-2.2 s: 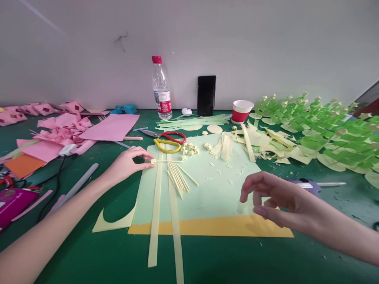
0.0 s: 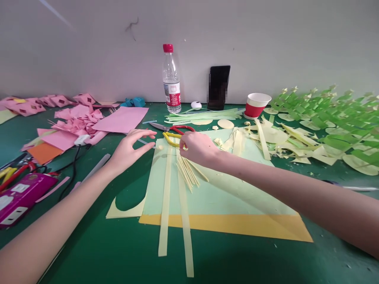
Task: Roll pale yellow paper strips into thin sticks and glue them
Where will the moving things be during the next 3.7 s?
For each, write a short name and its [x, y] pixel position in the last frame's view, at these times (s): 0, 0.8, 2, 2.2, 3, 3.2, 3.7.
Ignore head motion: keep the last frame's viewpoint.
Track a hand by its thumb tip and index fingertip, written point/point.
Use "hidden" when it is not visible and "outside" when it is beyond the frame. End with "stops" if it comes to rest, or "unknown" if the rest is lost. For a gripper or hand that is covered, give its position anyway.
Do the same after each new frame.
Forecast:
thin pale yellow paper stick with flower tip: [172, 148] [172, 148] [174, 156] stops
left hand: [159, 143]/[158, 135] [164, 143]/[166, 138] [135, 121]/[134, 119] [141, 126]/[139, 131] [149, 129]/[151, 131] [160, 137]/[162, 133] [161, 137]/[163, 133]
right hand: [175, 153]/[179, 146] [175, 153]/[178, 146] [176, 159]/[178, 151] [174, 156]/[177, 149] [152, 136]/[156, 130] [146, 132]/[150, 125] [158, 137]/[161, 131]

